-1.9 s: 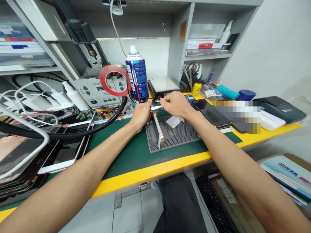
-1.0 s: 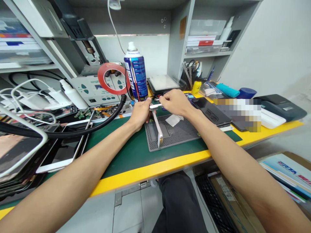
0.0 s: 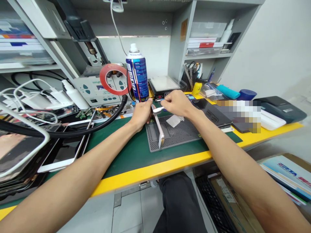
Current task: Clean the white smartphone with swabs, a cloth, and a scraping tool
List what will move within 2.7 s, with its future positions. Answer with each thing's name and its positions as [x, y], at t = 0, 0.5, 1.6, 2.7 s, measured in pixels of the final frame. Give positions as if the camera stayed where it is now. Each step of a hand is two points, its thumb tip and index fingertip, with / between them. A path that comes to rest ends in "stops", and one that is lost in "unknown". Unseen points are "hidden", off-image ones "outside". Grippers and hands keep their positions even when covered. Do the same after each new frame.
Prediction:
right hand: [164, 102]/[169, 110] [163, 96]/[170, 106] [160, 97]/[169, 108] [158, 96]/[167, 109]

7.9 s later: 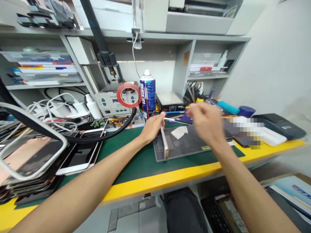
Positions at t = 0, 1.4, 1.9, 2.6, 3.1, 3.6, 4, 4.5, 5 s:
white-headed cleaning swab brush: [179, 122] [169, 119] [170, 118] [170, 121] [170, 122] [170, 120] [171, 123] [171, 120] [170, 119]
left hand: [164, 113]/[165, 127] [161, 110]/[164, 125] [159, 110]/[164, 125] stops
right hand: [185, 108]/[184, 112] [169, 111]/[180, 119] [169, 111]/[181, 119] [168, 112]/[181, 119] [168, 113]/[180, 121] [169, 113]/[181, 120] [169, 115]/[181, 121] [169, 113]/[181, 120] [168, 112]/[182, 119]

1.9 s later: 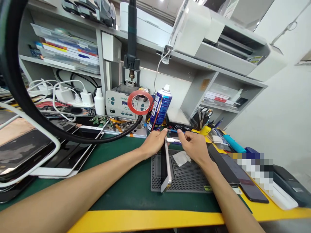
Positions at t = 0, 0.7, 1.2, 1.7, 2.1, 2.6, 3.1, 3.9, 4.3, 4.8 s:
white-headed cleaning swab brush: [178, 140] [178, 143] [177, 145] [178, 143] [178, 147] [178, 144] [178, 142] [180, 153] [181, 153] [181, 156]
right hand: [179, 132]/[189, 144] [178, 133]/[190, 146] [177, 135]/[189, 147] [178, 134]/[189, 146] [178, 137]/[190, 148] [178, 134]/[190, 146] [178, 133]/[190, 145] [176, 143]/[173, 150] [177, 144]/[176, 151] [179, 151]/[179, 158]

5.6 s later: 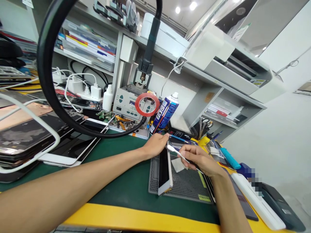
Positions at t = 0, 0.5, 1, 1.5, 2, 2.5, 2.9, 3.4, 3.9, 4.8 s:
white-headed cleaning swab brush: [184, 159] [184, 157] [185, 156] [184, 155] [184, 155] [183, 154] [184, 154] [186, 163] [185, 162] [188, 153]
right hand: [181, 152]/[182, 159] [181, 150]/[182, 157] [182, 149]/[182, 156] [182, 148]/[182, 154] [181, 147]/[181, 154] [181, 146]/[180, 153] [182, 148]/[181, 155] [184, 158]/[185, 164] [183, 158]/[184, 162] [187, 146]/[179, 141]

